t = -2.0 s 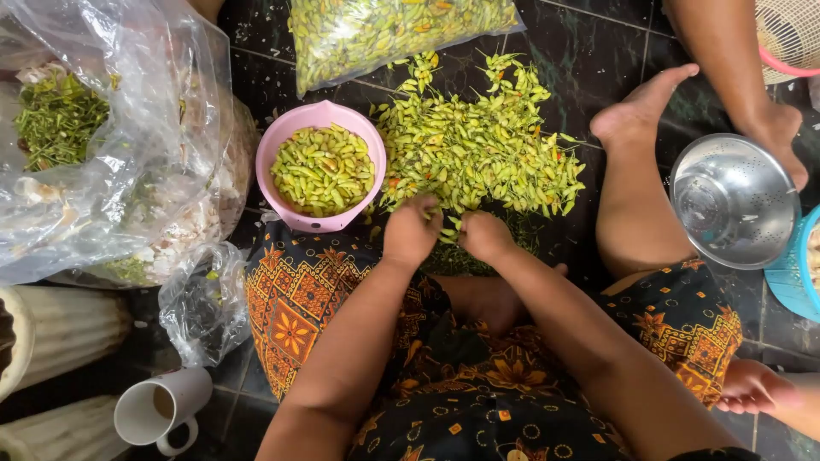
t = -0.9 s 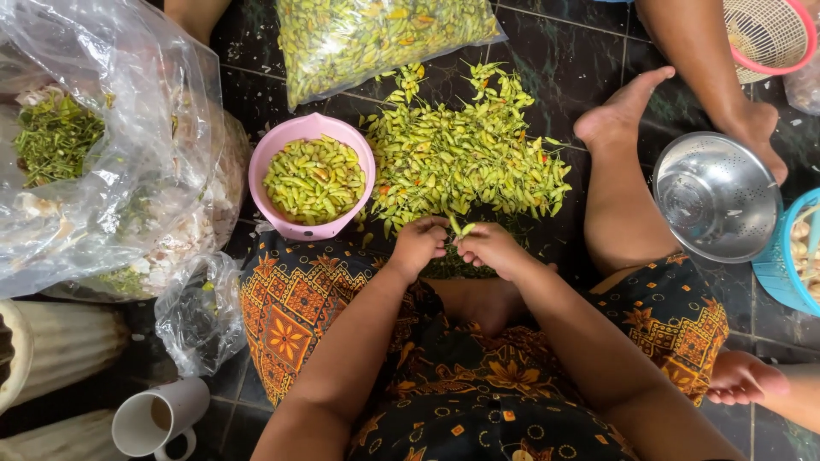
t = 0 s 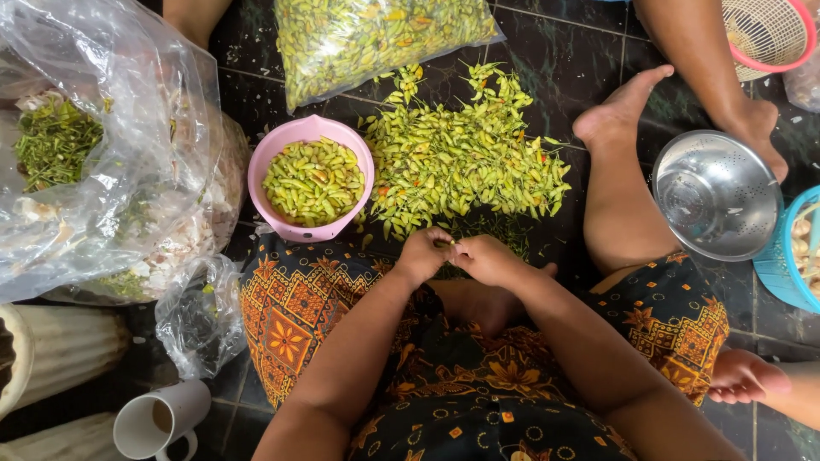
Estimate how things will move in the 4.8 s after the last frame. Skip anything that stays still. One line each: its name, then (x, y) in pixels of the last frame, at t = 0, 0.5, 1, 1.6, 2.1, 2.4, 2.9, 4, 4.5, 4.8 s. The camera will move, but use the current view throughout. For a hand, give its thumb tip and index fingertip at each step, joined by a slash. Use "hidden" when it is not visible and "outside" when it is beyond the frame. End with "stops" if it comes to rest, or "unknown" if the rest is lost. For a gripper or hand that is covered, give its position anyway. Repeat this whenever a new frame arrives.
small green chili pepper: (450, 243) (422, 238) hidden hidden hidden hidden hidden hidden hidden hidden
left hand: (460, 248)/(453, 242) (431, 221)/(430, 219) (451, 237)/(439, 233) (437, 224)/(439, 225) (417, 209)/(426, 225) (427, 227)/(427, 236) (440, 238)/(444, 241) (437, 239)/(436, 234) (372, 193)/(350, 167) (438, 246)/(430, 242)
right hand: (455, 255)/(462, 266) (483, 227)/(473, 224) (453, 243)/(459, 248) (465, 254)/(468, 259) (444, 223)/(445, 229) (454, 231)/(456, 229) (450, 243)/(459, 252) (447, 221)/(445, 228) (429, 247)/(429, 245) (437, 231)/(437, 232)

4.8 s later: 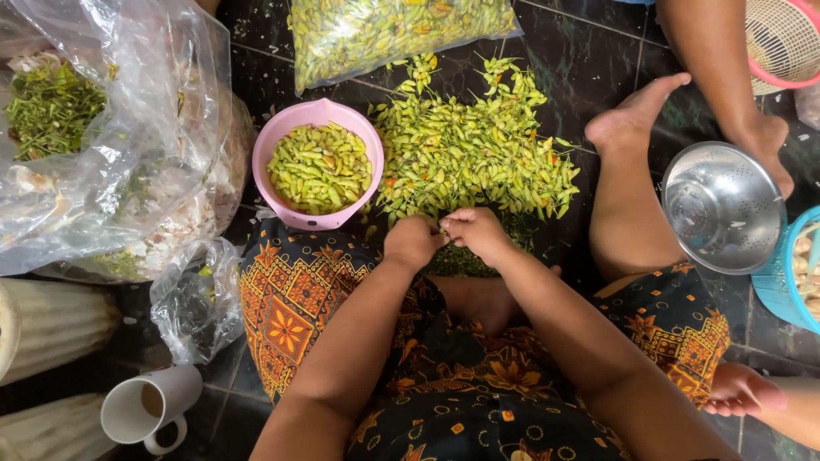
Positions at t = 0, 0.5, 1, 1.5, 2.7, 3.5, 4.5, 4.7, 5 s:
left hand: (445, 240)/(437, 236) (427, 213)/(427, 208) (440, 242)/(434, 239) (407, 197)/(410, 201) (435, 228)/(429, 227) (361, 167)/(333, 145) (454, 221)/(447, 222) (458, 228)/(452, 230) (471, 221)/(458, 230)
right hand: (444, 225)/(444, 226) (449, 240)/(445, 236) (449, 232)/(445, 234) (434, 220)/(440, 211) (435, 237)/(434, 230) (457, 202)/(462, 199) (465, 243)/(464, 243) (458, 244)/(458, 239) (469, 235)/(466, 234)

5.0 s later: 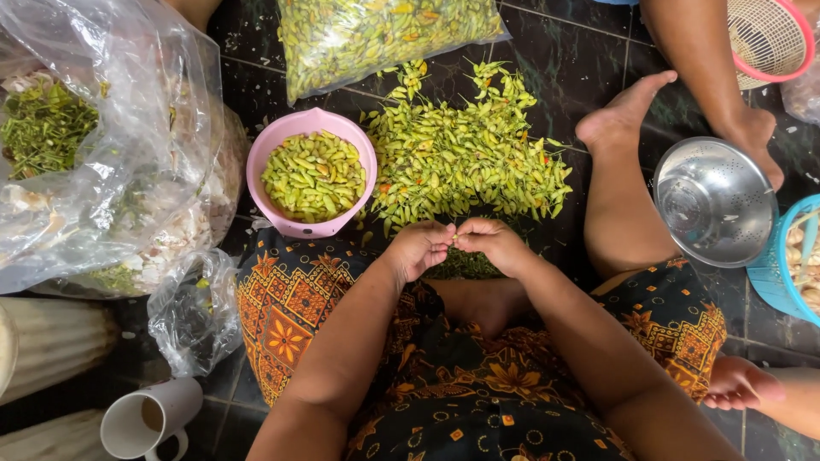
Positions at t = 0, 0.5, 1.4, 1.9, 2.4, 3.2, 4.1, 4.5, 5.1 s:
left hand: (461, 226)/(449, 235) (430, 209)/(429, 212) (427, 216)/(429, 223) (386, 203)/(394, 212) (437, 246)/(429, 241) (343, 178)/(314, 152) (409, 235)/(410, 246) (393, 204)/(393, 203) (408, 214)/(401, 211)
right hand: (459, 239)/(456, 239) (467, 238)/(471, 238) (485, 227)/(490, 228) (427, 221)/(427, 214) (438, 238)/(437, 240) (429, 226)/(425, 224) (424, 225)/(421, 231) (419, 221)/(413, 218) (430, 223)/(430, 219)

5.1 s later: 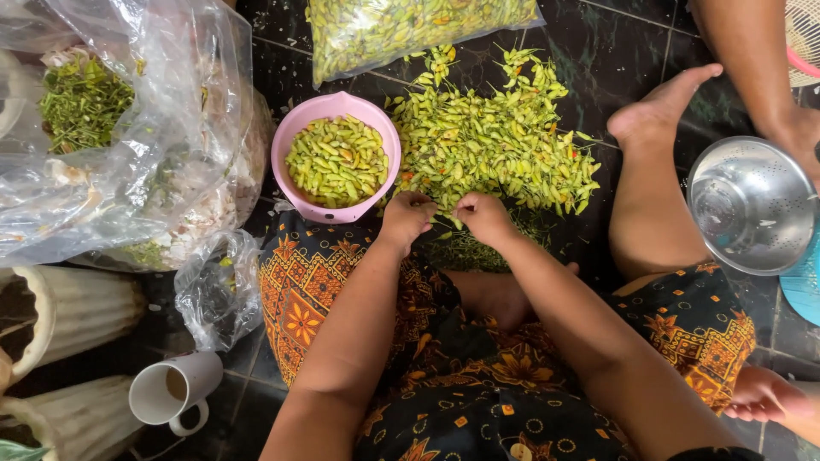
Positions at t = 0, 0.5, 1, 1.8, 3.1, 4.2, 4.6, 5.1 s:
left hand: (435, 204)/(427, 200) (456, 226)/(455, 218) (446, 205)/(449, 206) (448, 216)/(438, 211) (457, 235)/(452, 240) (442, 226)/(439, 237) (450, 220)/(450, 218) (423, 179)/(429, 194)
right hand: (456, 214)/(456, 211) (461, 211)/(463, 210) (480, 214)/(475, 211) (457, 221)/(456, 214) (465, 228)/(464, 227) (454, 217)/(452, 216) (461, 217)/(459, 222) (444, 256)/(438, 256)

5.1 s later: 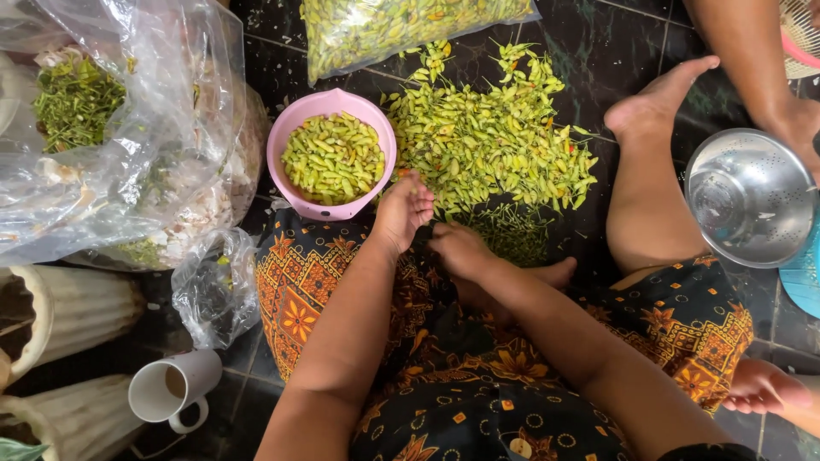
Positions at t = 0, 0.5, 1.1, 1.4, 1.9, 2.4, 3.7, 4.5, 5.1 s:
left hand: (417, 174)/(423, 188) (427, 192)/(431, 201) (448, 213)/(438, 215) (446, 212)/(444, 216) (445, 201)/(444, 204) (461, 232)/(451, 225) (448, 216)/(444, 215) (476, 218)/(473, 224) (467, 211)/(462, 220)
right hand: (439, 251)/(434, 251) (452, 215)/(452, 216) (461, 217)/(464, 210) (447, 226)/(451, 219) (452, 219)/(460, 215) (461, 215)/(459, 219) (444, 226)/(454, 221) (487, 230)/(484, 235) (465, 236)/(462, 242)

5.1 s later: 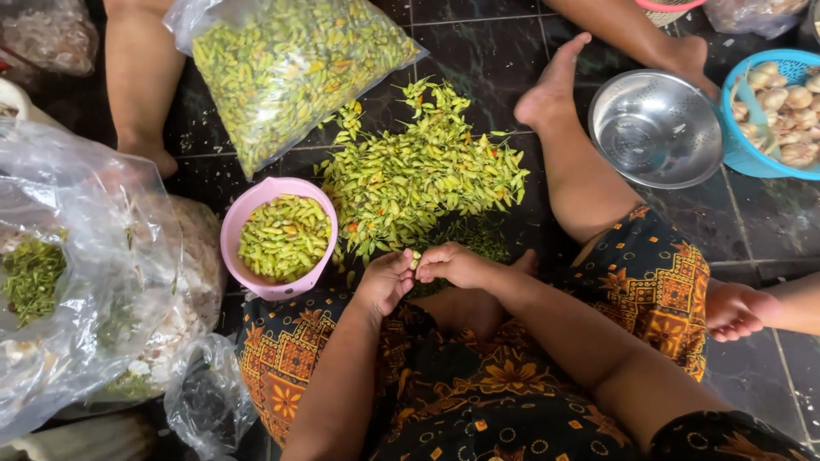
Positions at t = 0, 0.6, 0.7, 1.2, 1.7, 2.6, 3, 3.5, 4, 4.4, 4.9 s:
small green chili pepper: (415, 259) (393, 268) (396, 274) hidden hidden hidden hidden hidden hidden hidden hidden
small green chili pepper: hidden hidden hidden hidden hidden hidden hidden (400, 272) (387, 257) hidden hidden
left hand: (414, 248)/(414, 257) (395, 249)/(397, 250) (404, 253)/(404, 252) (427, 268)/(423, 267) (323, 235)/(305, 224) (410, 266)/(409, 274) (372, 244)/(373, 242) (398, 263)/(395, 266) (381, 248)/(395, 245) (395, 248)/(392, 255) (381, 239)/(385, 241)
right hand: (418, 272)/(419, 278) (429, 197)/(438, 191) (434, 201)/(441, 196) (422, 254)/(425, 260) (454, 225)/(460, 222) (415, 271)/(422, 267) (403, 279)/(414, 269) (405, 271)/(407, 269) (419, 217)/(428, 212) (416, 241)/(423, 243) (427, 268)/(432, 265)

